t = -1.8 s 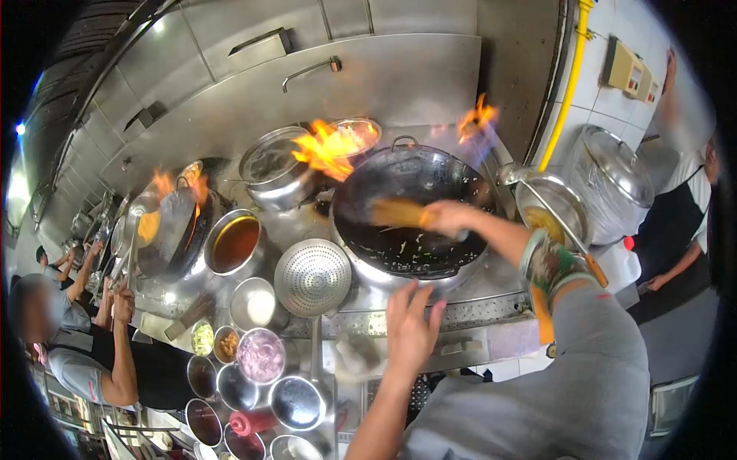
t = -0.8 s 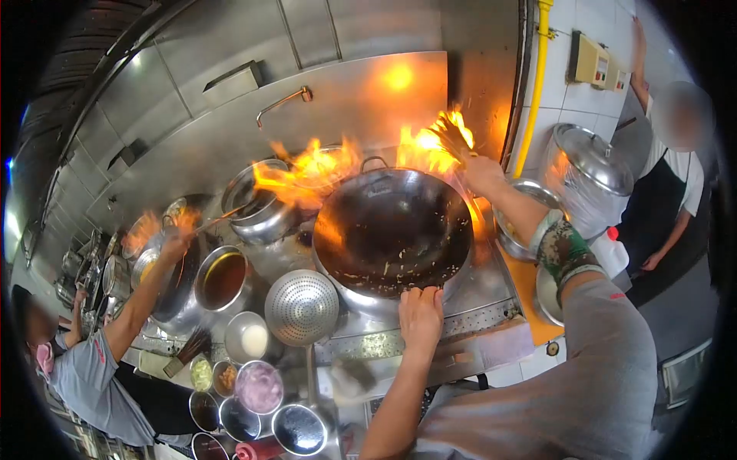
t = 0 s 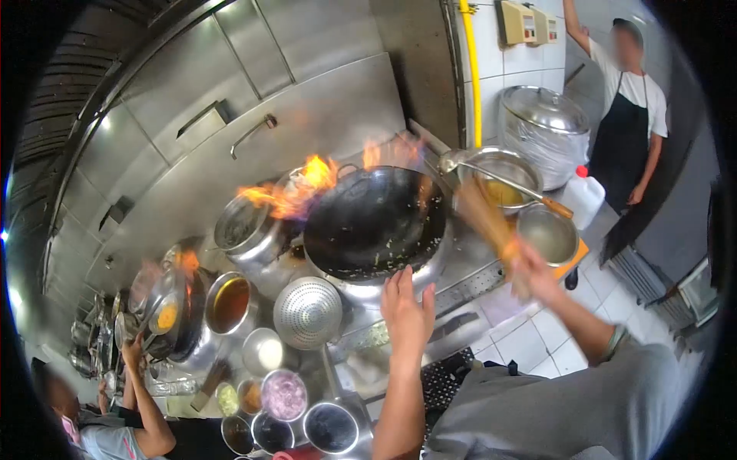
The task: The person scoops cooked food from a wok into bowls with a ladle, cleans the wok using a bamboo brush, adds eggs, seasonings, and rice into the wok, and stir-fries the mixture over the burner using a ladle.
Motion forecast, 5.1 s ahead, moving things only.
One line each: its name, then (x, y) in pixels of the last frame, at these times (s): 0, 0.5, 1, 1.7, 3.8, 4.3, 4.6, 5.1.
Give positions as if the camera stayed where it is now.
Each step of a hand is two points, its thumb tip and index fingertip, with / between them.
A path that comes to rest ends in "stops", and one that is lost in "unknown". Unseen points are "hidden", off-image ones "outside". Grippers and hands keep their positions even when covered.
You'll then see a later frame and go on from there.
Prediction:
bamboo wok brush: (495, 233) (485, 263) stops
left hand: (430, 285)/(409, 266) (487, 422)/(478, 398) (491, 430)/(470, 421) (431, 274)/(413, 263) (474, 452)/(450, 448) outside unknown
right hand: (514, 259)/(512, 237) (477, 331)/(475, 310) (485, 379)/(474, 368) (557, 356)/(552, 345) (515, 353)/(518, 358) (481, 385)/(480, 383) outside outside

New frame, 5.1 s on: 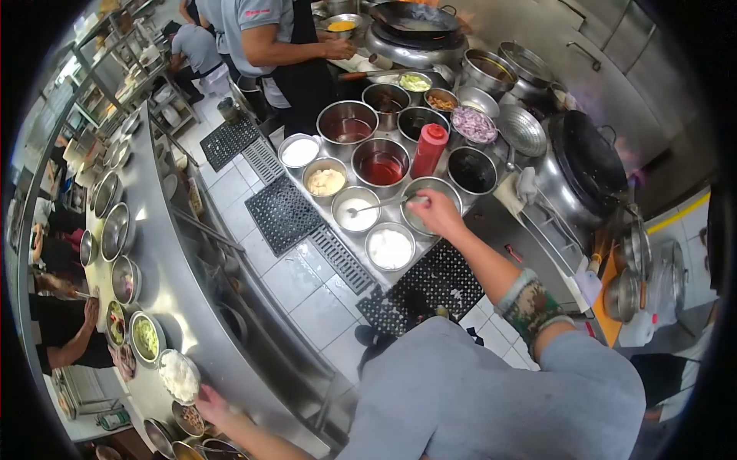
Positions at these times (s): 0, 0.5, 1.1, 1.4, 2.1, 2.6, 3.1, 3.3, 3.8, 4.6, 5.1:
steel bowl of white rice: (180, 377) (217, 378) (296, 323) (299, 311) (291, 216) (299, 238) (296, 239) (295, 230) (299, 235) (297, 230) (303, 226)
small metal spoon: (373, 207) (367, 194) (313, 146) (312, 150) (324, 163) (333, 173) (345, 168) (346, 166) (341, 177) stops
left hand: (195, 391)/(194, 386) (235, 402)/(234, 400) (310, 372)/(300, 368) (310, 363)/(302, 361) (287, 262)/(286, 263) (295, 289)/(293, 292) (292, 287)/(291, 291) (291, 278)/(288, 281) (292, 282)/(290, 286) (290, 276)/(288, 279) (296, 274)/(294, 277)
right hand: (411, 207)/(420, 198) (387, 177)/(387, 175) (329, 133)/(331, 134) (333, 136)/(334, 138) (356, 143)/(358, 144) (354, 160)/(356, 160) (375, 153)/(375, 155) (376, 152)/(375, 154) (368, 162)/(369, 163) (375, 153)/(375, 155) (360, 163)/(361, 166)

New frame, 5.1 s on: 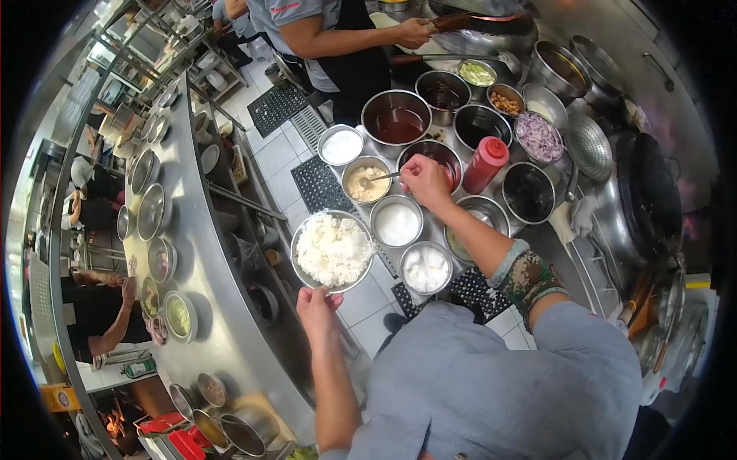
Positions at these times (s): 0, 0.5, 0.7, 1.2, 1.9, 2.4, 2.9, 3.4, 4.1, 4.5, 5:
steel bowl of white rice: (332, 251) (325, 260) (325, 258) (330, 258) (336, 281) (356, 288) (478, 302) (597, 156) (583, 142) stops
small metal spoon: (381, 177) (380, 180) (385, 175) (407, 222) (411, 227) (415, 229) hidden hidden hidden hidden hidden
long steel ladle with wooden handle: hidden hidden hidden hidden hidden hidden (689, 338) (692, 310) hidden (675, 122) (675, 112)
left hand: (324, 287)/(322, 289) (319, 296)/(316, 299) (318, 292)/(316, 296) (319, 291)/(318, 295) (325, 309)/(322, 312) (337, 319)/(334, 324) (427, 335)/(422, 325) (575, 166)/(575, 162) (652, 247)/(655, 238) (589, 302)/(585, 296) (547, 301)/(551, 287)
right hand: (405, 171)/(406, 174) (410, 170)/(411, 172) (419, 168)/(420, 170) (436, 217)/(438, 217) (451, 226)/(450, 226) (439, 228)/(442, 228) (564, 287)/(566, 278) (669, 340)/(673, 338) (698, 262)/(700, 245) (635, 137)/(628, 126) (640, 128)/(639, 129)

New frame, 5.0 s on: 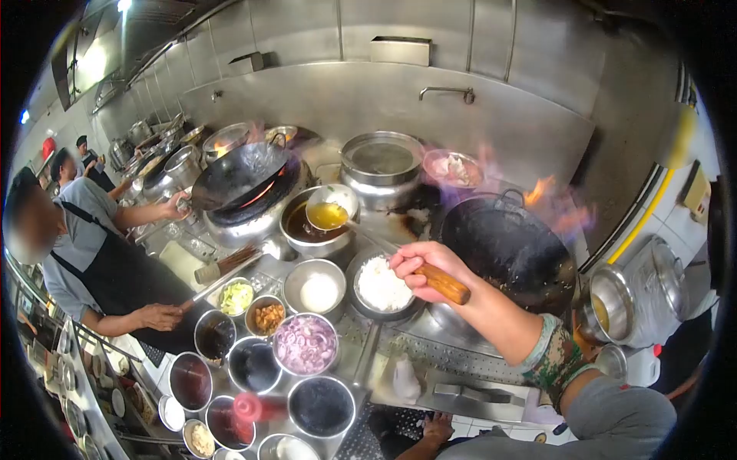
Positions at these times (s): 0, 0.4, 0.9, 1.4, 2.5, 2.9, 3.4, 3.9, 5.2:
long steel ladle with wooden handle: (382, 244) (582, 245) (600, 267) (627, 269) (497, 246) (422, 259) (615, 270) (625, 305) (598, 299)
left hand: (452, 432)/(450, 416) (448, 427)/(439, 417) (453, 416)/(452, 413) (455, 416)/(454, 411) (461, 415)/(460, 410) (462, 414)/(461, 408) (459, 418)/(458, 411) (459, 419)/(458, 410) (422, 434)/(419, 427)
right hand: (404, 253)/(403, 258) (540, 272)/(540, 270) (573, 287)/(569, 278) (600, 295)/(592, 281) (505, 251)/(491, 245) (422, 296)/(417, 261) (613, 317)/(616, 287) (626, 345)/(628, 320) (579, 336)/(574, 318)

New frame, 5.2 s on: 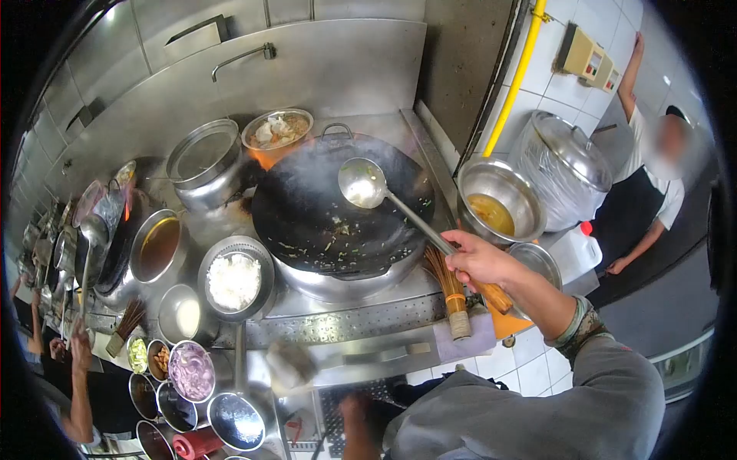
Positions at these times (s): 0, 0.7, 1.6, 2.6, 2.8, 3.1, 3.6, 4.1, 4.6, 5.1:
long steel ladle with wooden handle: (421, 227) (240, 249) hidden hidden hidden hidden hidden hidden hidden hidden
left hand: (368, 398)/(362, 392) (357, 459)/(345, 453) outside unknown
right hand: (449, 263)/(438, 242) (264, 278)/(259, 254) (234, 304)/(221, 306) unknown

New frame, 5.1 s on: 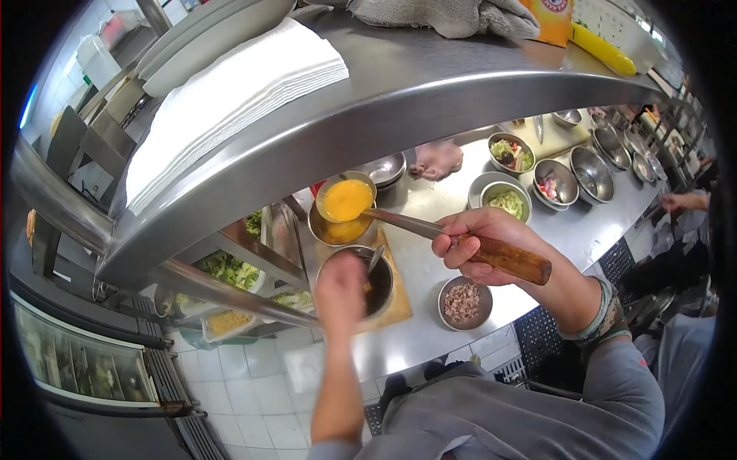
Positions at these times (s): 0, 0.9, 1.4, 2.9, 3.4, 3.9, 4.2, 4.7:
long steel ladle with wooden handle: (421, 229) outside hidden hidden hidden hidden hidden hidden
small steel bowl of diced meat: (465, 302) (505, 314) hidden hidden hidden hidden hidden hidden
left hand: (356, 265)/(351, 265) (484, 307)/(475, 315) outside outside outside unknown
right hand: (450, 227)/(451, 233) outside unknown

